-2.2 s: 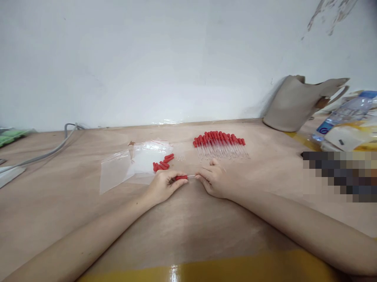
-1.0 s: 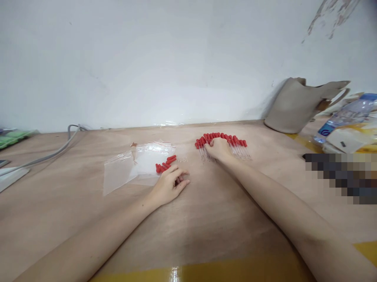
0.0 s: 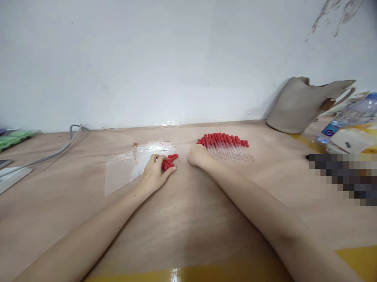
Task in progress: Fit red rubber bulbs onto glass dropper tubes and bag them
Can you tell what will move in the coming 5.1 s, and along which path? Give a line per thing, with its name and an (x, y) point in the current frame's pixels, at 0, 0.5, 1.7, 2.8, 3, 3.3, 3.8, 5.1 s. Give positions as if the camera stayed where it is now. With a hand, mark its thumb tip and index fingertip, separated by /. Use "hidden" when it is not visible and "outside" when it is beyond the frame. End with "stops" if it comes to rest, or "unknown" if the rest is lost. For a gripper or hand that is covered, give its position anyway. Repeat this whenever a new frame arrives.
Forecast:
red rubber bulb: hidden (160, 152) (184, 173) (184, 183) (184, 179) (183, 178) (182, 180) (202, 143)
clear glass dropper tube: hidden (194, 170) (198, 172) (195, 180) (196, 176) (196, 177) (194, 178) hidden
left hand: (175, 167)/(169, 160) (170, 152)/(167, 155) (185, 176)/(187, 175) (189, 185)/(190, 185) (188, 182)/(189, 180) (188, 181)/(188, 180) (188, 183)/(188, 181) (187, 180)/(187, 175)
right hand: (190, 155)/(192, 154) (205, 173)/(199, 170) (206, 174)/(204, 174) (207, 176)/(201, 180) (205, 175)/(201, 176) (203, 176)/(201, 177) (199, 177)/(198, 181) (203, 146)/(206, 148)

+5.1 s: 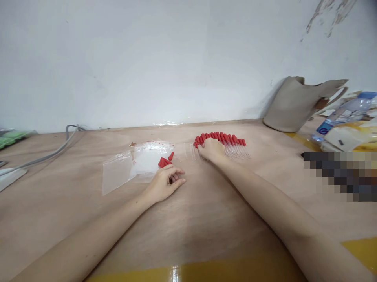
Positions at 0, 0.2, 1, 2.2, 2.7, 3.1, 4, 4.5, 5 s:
red rubber bulb: hidden hidden (163, 160) (184, 174) (183, 172) (184, 176) (179, 176) (180, 179) (180, 180)
clear glass dropper tube: hidden hidden (195, 153) (197, 170) (195, 172) (194, 176) (193, 175) (193, 177) (192, 179)
left hand: (185, 179)/(185, 174) (185, 179)/(186, 175) (165, 160)/(164, 160) (184, 179)/(183, 174) (186, 174)/(187, 175) (186, 177)/(189, 180) (187, 179)/(186, 176) (187, 182)/(187, 179) (188, 182)/(188, 179)
right hand: (201, 145)/(204, 148) (198, 145)/(201, 148) (197, 153)/(199, 153) (206, 172)/(204, 174) (202, 175)/(201, 178) (202, 176)/(201, 180) (200, 175)/(198, 176) (198, 177)/(202, 183) (196, 178)/(201, 186)

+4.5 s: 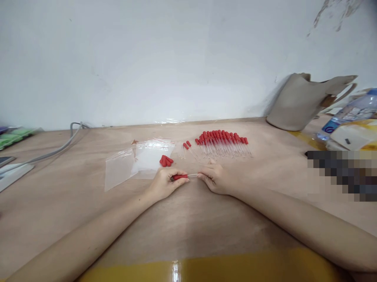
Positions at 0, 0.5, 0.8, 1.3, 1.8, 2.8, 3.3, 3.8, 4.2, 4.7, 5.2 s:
red rubber bulb: (181, 176) (181, 178) (182, 173) (195, 141) hidden hidden hidden hidden hidden hidden hidden
red rubber bulb: hidden hidden hidden hidden hidden hidden (160, 158) (181, 174) (181, 169) (184, 173) (184, 176)
clear glass dropper tube: hidden hidden hidden hidden hidden hidden (200, 157) (205, 163) (198, 169) (196, 173) (195, 175)
left hand: (188, 180)/(188, 176) (189, 180)/(189, 177) (187, 176)/(187, 166) (184, 175)/(186, 170) (184, 176)/(186, 171) (170, 163)/(167, 157) (165, 159)/(165, 157) (179, 176)/(185, 170) (184, 170)/(185, 170) (186, 174)/(188, 173) (188, 178)/(190, 177)
right hand: (199, 175)/(202, 181) (196, 175)/(201, 184) (201, 173)/(203, 179) (197, 146)/(200, 150) (188, 147)/(194, 151) (184, 149)/(186, 150) (200, 159)/(203, 161) (210, 166)/(206, 164) (205, 172)/(200, 170) (202, 175)/(195, 173) (202, 175)/(199, 177)

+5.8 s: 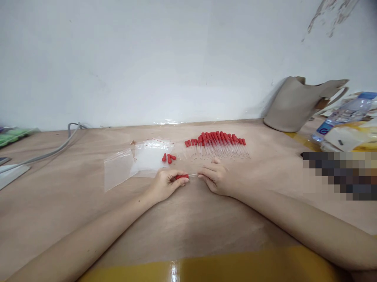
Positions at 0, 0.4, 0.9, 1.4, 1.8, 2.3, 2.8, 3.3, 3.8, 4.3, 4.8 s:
red rubber bulb: (183, 176) (183, 177) (188, 166) (197, 142) hidden hidden hidden hidden hidden hidden hidden
clear glass dropper tube: (194, 175) (194, 176) (200, 168) hidden hidden hidden hidden hidden hidden hidden hidden
red rubber bulb: (164, 157) (164, 157) (164, 157) (164, 157) (164, 157) (163, 155) (163, 153) (185, 176) (184, 169) (186, 175) (183, 173)
clear glass dropper tube: hidden hidden hidden hidden hidden (185, 148) (201, 158) (198, 168) (196, 169) (196, 175) (195, 172)
left hand: (188, 180)/(189, 178) (189, 181)/(190, 178) (184, 176)/(184, 163) (184, 176)/(185, 173) (184, 176)/(185, 174) (167, 161)/(168, 162) (163, 158)/(162, 156) (187, 178)/(190, 173) (186, 172)/(187, 171) (188, 177)/(190, 177) (187, 176)/(189, 174)
right hand: (201, 175)/(199, 177) (198, 176)/(200, 180) (202, 168)/(203, 173) (198, 146)/(200, 147) (187, 148)/(189, 148) (189, 151)/(191, 151) (210, 163)/(204, 161) (206, 169)/(202, 168) (203, 173)/(200, 172) (201, 175)/(197, 176) (202, 172)/(199, 171)

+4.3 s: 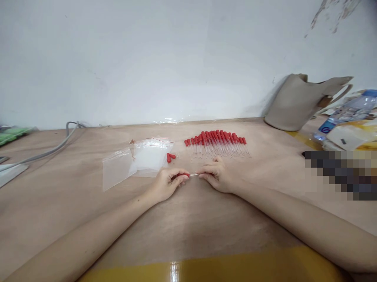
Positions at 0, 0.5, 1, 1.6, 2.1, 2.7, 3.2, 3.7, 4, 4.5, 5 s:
red rubber bulb: (185, 175) (182, 173) (184, 178) (183, 177) (191, 144) hidden hidden hidden hidden hidden hidden
clear glass dropper tube: (195, 175) (194, 171) (196, 176) (194, 176) (198, 153) hidden hidden hidden hidden hidden hidden
red rubber bulb: (168, 158) (168, 158) (168, 158) (168, 158) (168, 158) (170, 160) (166, 161) (173, 164) (177, 169) (180, 169) (182, 174)
left hand: (187, 176)/(190, 177) (187, 176)/(189, 173) (189, 181)/(191, 177) (188, 181)/(190, 177) (177, 168)/(174, 154) (176, 168)/(174, 156) (174, 166)/(171, 162) (175, 166)/(177, 160) (181, 169)/(182, 169) (182, 171)/(184, 171) (184, 175)/(187, 174)
right hand: (201, 175)/(196, 176) (202, 172)/(199, 171) (202, 176)/(201, 178) (198, 176)/(199, 180) (199, 155)/(201, 161) (189, 144)/(194, 147) (181, 150)/(184, 152) (199, 171)/(198, 168) (198, 172)/(199, 174) (200, 171)/(199, 173) (200, 174)/(195, 176)

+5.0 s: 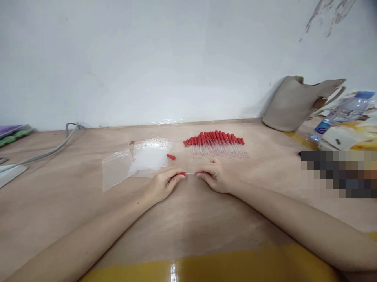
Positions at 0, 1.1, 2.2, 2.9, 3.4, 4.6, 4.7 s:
red rubber bulb: (181, 174) (181, 174) (192, 143) hidden hidden hidden hidden
clear glass dropper tube: (191, 174) (193, 172) (200, 150) hidden hidden hidden hidden
red rubber bulb: (171, 157) (171, 157) (171, 157) (171, 157) (166, 157) (181, 169) (182, 169)
left hand: (183, 175)/(186, 174) (186, 177)/(186, 176) (176, 168)/(175, 158) (178, 169)/(179, 158) (175, 169)/(174, 161) (184, 173)/(186, 169) (185, 173)/(186, 170)
right hand: (199, 173)/(194, 176) (200, 172)/(198, 174) (201, 151)/(203, 159) (190, 143)/(194, 147) (175, 149)/(180, 152) (197, 169)/(195, 169) (196, 171)/(193, 171)

